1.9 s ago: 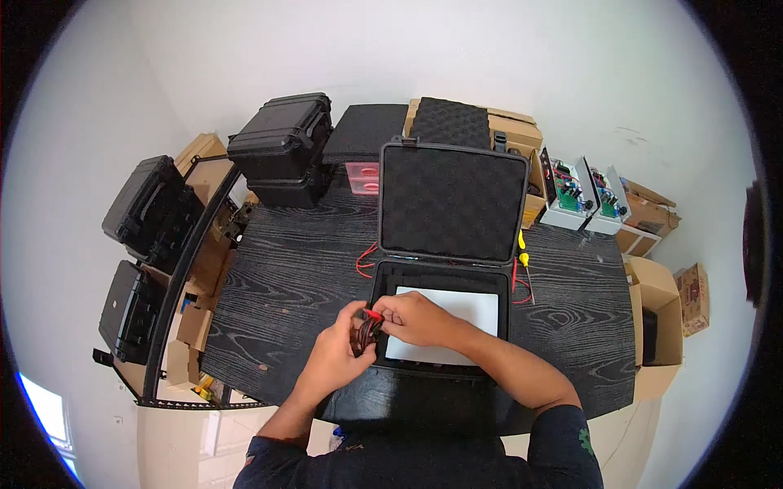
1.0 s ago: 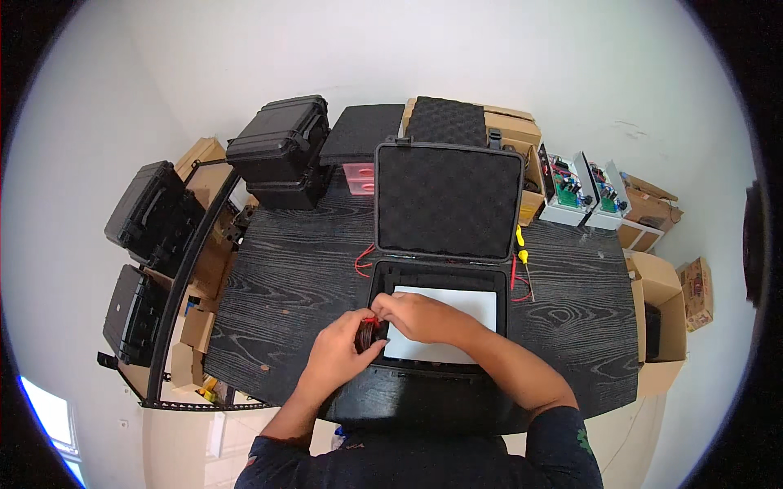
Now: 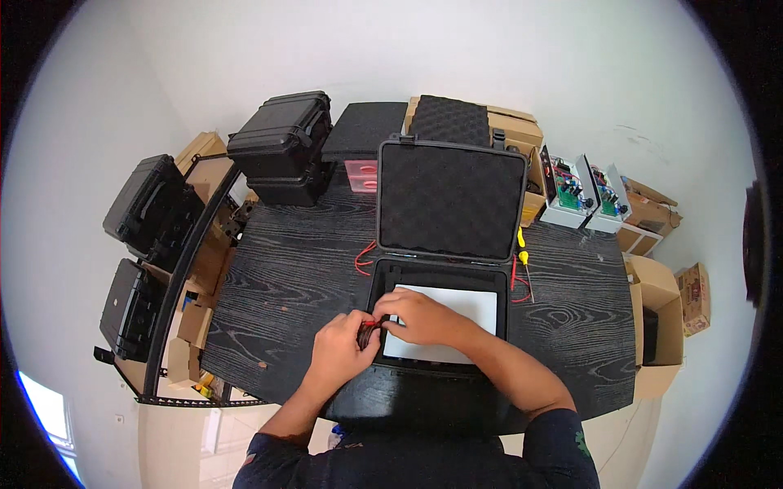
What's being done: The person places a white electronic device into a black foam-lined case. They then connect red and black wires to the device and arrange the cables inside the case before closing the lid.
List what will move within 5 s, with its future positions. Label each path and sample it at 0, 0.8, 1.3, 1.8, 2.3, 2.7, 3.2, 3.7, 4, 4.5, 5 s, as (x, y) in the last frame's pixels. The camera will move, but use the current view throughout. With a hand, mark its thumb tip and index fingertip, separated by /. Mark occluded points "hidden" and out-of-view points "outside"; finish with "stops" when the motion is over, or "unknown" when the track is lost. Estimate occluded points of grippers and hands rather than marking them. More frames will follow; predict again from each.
left hand: (378, 333)/(368, 321) (369, 353)/(368, 346) (372, 347)/(365, 323) (376, 339)/(371, 311) (373, 330)/(374, 317) (380, 325)/(373, 324) (390, 319)/(378, 320) (380, 324)/(372, 323) (376, 329)/(372, 327) (394, 328)/(382, 316) (412, 303)/(410, 301)
right hand: (388, 328)/(377, 317) (392, 328)/(374, 323) (387, 326)/(374, 319) (383, 323)/(377, 316) (392, 294)/(388, 287) (388, 302)/(385, 296) (389, 300)/(386, 294) (467, 231)/(463, 229) (463, 276)/(461, 273) (505, 234)/(501, 232) (511, 185)/(511, 173)

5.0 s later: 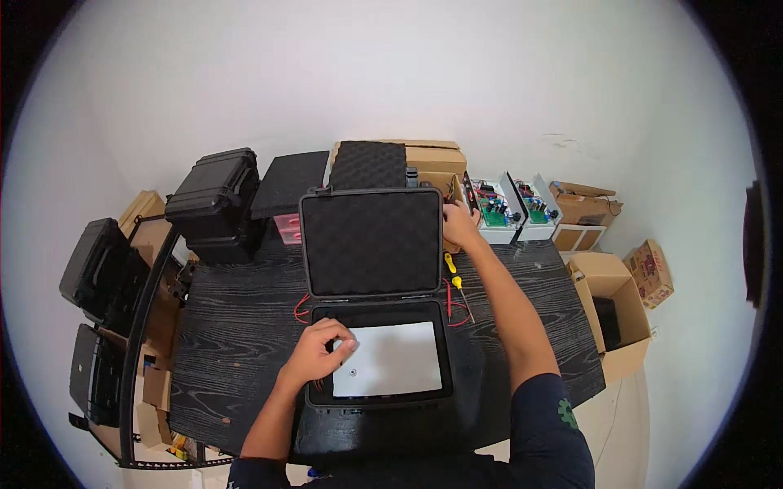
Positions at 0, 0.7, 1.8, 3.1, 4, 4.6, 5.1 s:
black cable with copper clips: (455, 205) (491, 205) (464, 181) (478, 228) (410, 328) (422, 356) (371, 315)
left hand: (354, 344)/(351, 342) (357, 343)/(353, 341) (359, 345)/(354, 344) (370, 335)/(365, 332) (400, 337)/(424, 323) (402, 382)/(444, 362) (369, 322)/(376, 241)
right hand: (438, 216)/(437, 204) (505, 180)/(505, 193) (460, 180)/(458, 175) (479, 211)/(479, 207) (422, 327)/(411, 304) (441, 351)/(438, 339) (421, 358)/(411, 351)

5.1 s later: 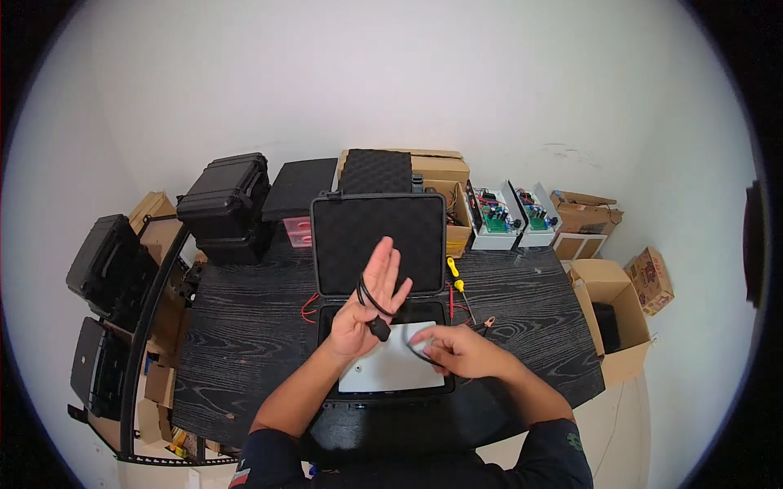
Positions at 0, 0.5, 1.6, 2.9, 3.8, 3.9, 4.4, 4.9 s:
black cable with copper clips: (377, 312) (415, 358) (392, 335) (337, 312) (321, 325) (322, 325) (332, 315) (344, 311)
left hand: (376, 317)/(382, 242) (389, 384)/(436, 372) (382, 351)/(403, 361) (346, 323)/(346, 302) (325, 336)/(318, 305) (326, 336)/(322, 307) (327, 328)/(327, 313) (335, 330)/(335, 316)
right hand: (424, 355)/(415, 349) (447, 320)/(444, 313) (448, 329)/(443, 327) (361, 307)/(357, 291) (332, 314)/(330, 309) (335, 316)/(333, 311) (384, 320)/(374, 301) (397, 315)/(393, 305)

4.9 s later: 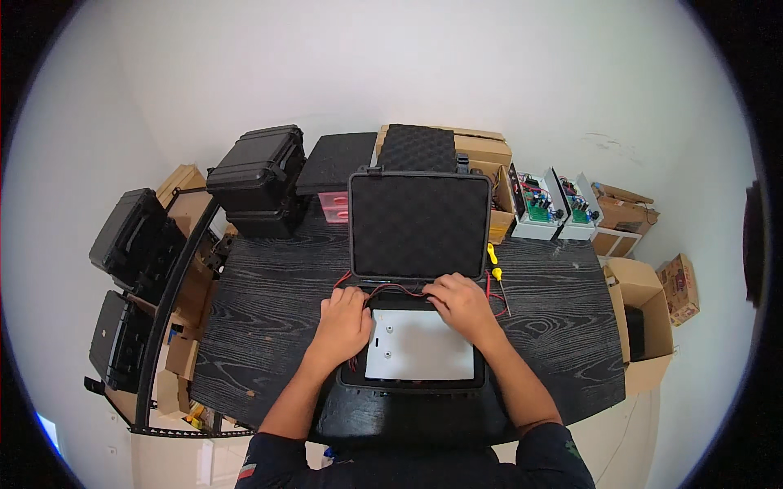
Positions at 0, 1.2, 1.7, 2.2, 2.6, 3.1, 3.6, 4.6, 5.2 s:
black cable with copper clips: (377, 292) (360, 318) (357, 311) (360, 308) (380, 290) (396, 293) (402, 297) (408, 298) (410, 300)
left hand: (366, 312)/(367, 297) (346, 319)/(349, 306) (345, 322)/(351, 303) (364, 315)/(359, 300) (366, 300)/(361, 300) (373, 303)/(382, 292) (386, 303)/(386, 298) (407, 322)/(394, 302) (394, 311)/(397, 296)
right hand: (432, 300)/(428, 289) (378, 306)/(369, 303) (372, 304)/(364, 293) (369, 306)/(359, 289) (419, 293)/(419, 281) (426, 311)/(427, 303) (422, 312)/(423, 298) (421, 317)/(422, 302) (492, 195)/(494, 194)

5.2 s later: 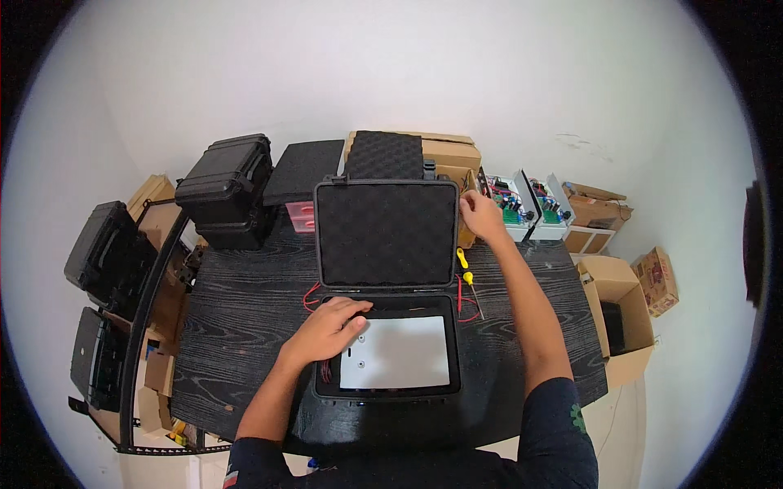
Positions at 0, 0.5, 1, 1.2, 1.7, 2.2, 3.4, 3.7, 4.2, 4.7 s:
black cable with metal connector and red leads: hidden hidden (468, 180) (479, 177) (530, 190) (424, 286) (380, 306) (386, 309) (405, 307) (405, 307)
left hand: (365, 320)/(367, 304) (366, 336)/(359, 296) (363, 333)/(359, 301) (366, 332)/(362, 302) (367, 323)/(363, 292) (348, 282)/(371, 263) (364, 311)/(366, 304) (361, 304)/(363, 300) (375, 321)/(368, 311) (375, 323)/(367, 313)
right hand: (461, 200)/(464, 198) (442, 214)/(448, 209) (461, 192)/(465, 193) (492, 179)/(490, 183) (548, 210)/(536, 203) (470, 299)/(454, 297) (401, 313)/(396, 297) (415, 310)/(412, 300) (468, 225)/(467, 224) (452, 205)/(468, 209)

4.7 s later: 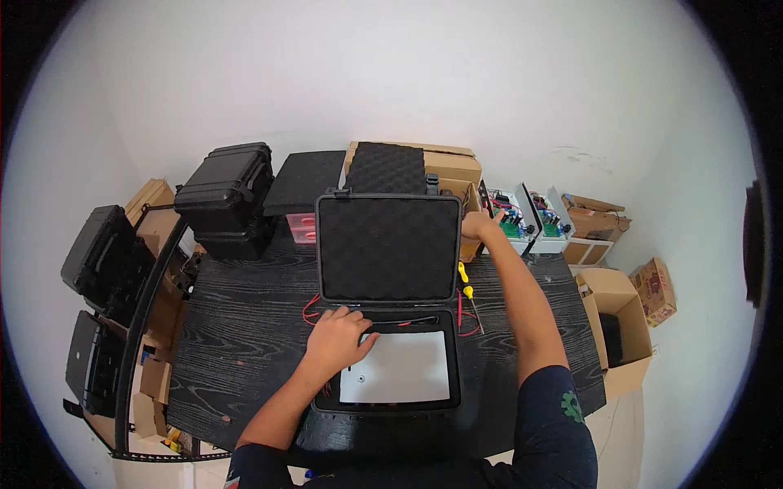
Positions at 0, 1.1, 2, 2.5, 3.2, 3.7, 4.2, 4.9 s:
black cable with blue leads: hidden (426, 315) (379, 311) (382, 318) (384, 318) (391, 318) (392, 318) hidden
black foam-lined hard case: (389, 278) (389, 278) (389, 278) (389, 278) (389, 278) (389, 278) (387, 278) (393, 341)
left hand: (373, 337)/(365, 326) (380, 320)/(374, 278) (362, 314)/(364, 304) (354, 320)/(354, 308) (353, 321)/(352, 312) (373, 344)/(359, 314) (360, 332)/(353, 292) (325, 377)/(295, 302)
right hand: (449, 218)/(466, 221) (484, 314)/(461, 312) (389, 320)/(387, 308) (415, 319)/(411, 309) (424, 323)/(418, 318) (429, 318)/(428, 309) (446, 255)/(464, 217) (483, 345)/(495, 307)

